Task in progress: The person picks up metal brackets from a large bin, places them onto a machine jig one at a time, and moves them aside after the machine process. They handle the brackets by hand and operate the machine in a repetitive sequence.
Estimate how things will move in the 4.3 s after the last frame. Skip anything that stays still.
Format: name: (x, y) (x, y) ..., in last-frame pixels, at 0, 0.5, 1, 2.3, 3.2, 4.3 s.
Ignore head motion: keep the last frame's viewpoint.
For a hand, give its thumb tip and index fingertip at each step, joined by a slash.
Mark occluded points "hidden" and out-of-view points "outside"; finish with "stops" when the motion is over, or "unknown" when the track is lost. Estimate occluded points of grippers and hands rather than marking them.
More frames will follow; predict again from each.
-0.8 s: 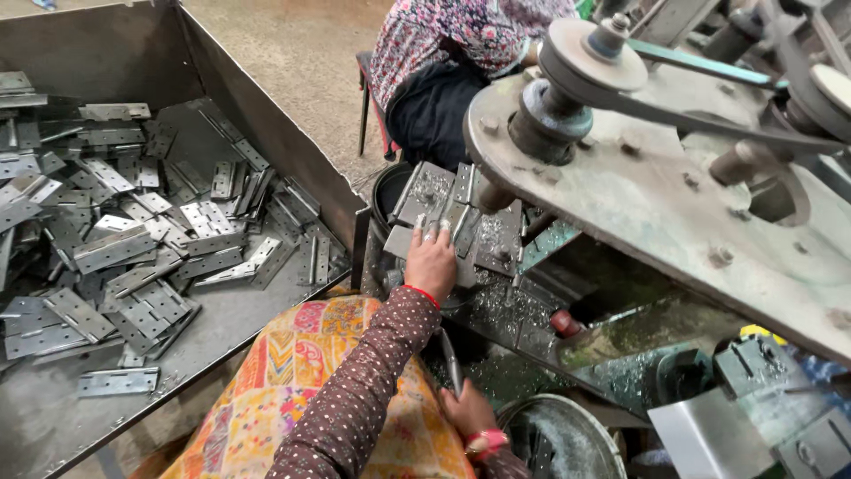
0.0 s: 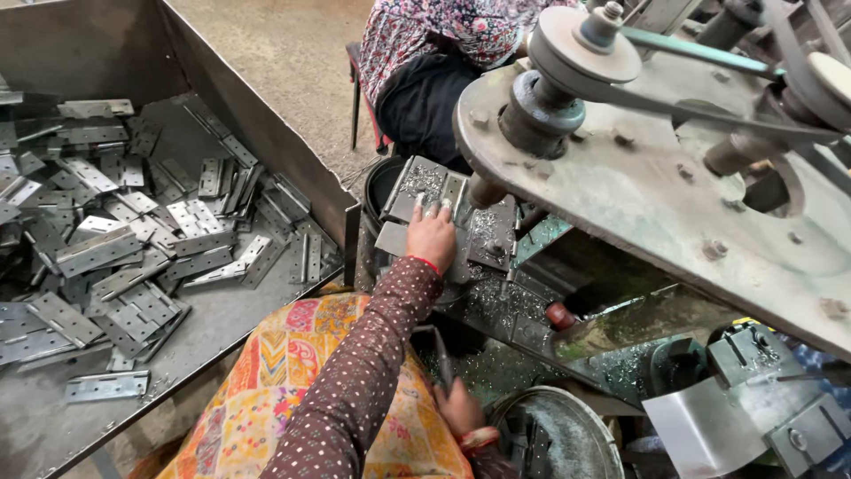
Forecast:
steel hinge bracket: (451, 197) (436, 247) (430, 240) (451, 219) (446, 213) (453, 192)
bent metal lever handle: (443, 359) (448, 354) (448, 348) (446, 356) (449, 356) (467, 360)
left hand: (448, 229)/(447, 224) (440, 292)/(436, 277) (452, 258)/(456, 249) (446, 243)/(445, 231) (440, 247)/(440, 241) (264, 280)/(267, 280)
right hand: (434, 381)/(450, 382) (438, 375)/(455, 377) (442, 374)/(461, 377) (436, 382)/(454, 384) (443, 381)/(461, 383) (457, 390)/(472, 396)

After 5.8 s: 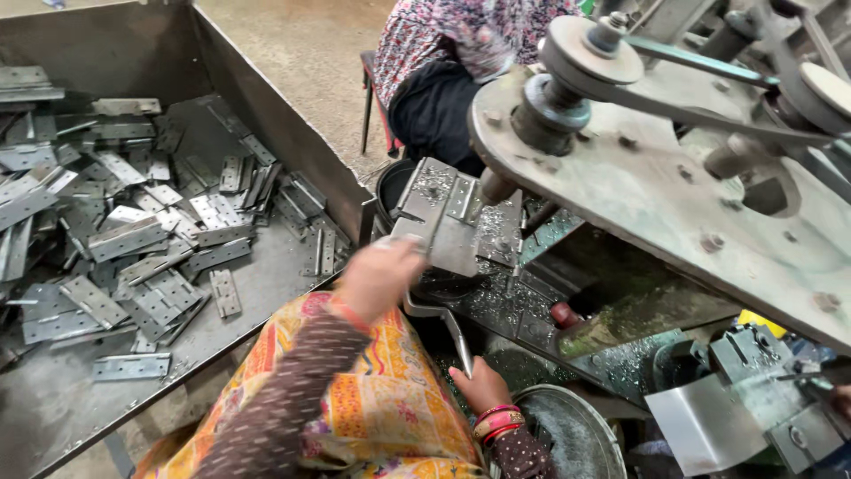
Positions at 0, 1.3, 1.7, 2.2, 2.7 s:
steel hinge bracket: (396, 245) (463, 210) (460, 211) (462, 207) (460, 194)
left hand: (410, 270)/(416, 261) (461, 234)/(458, 226) (453, 239)/(452, 231) (451, 235)/(451, 226) (454, 228)/(453, 230)

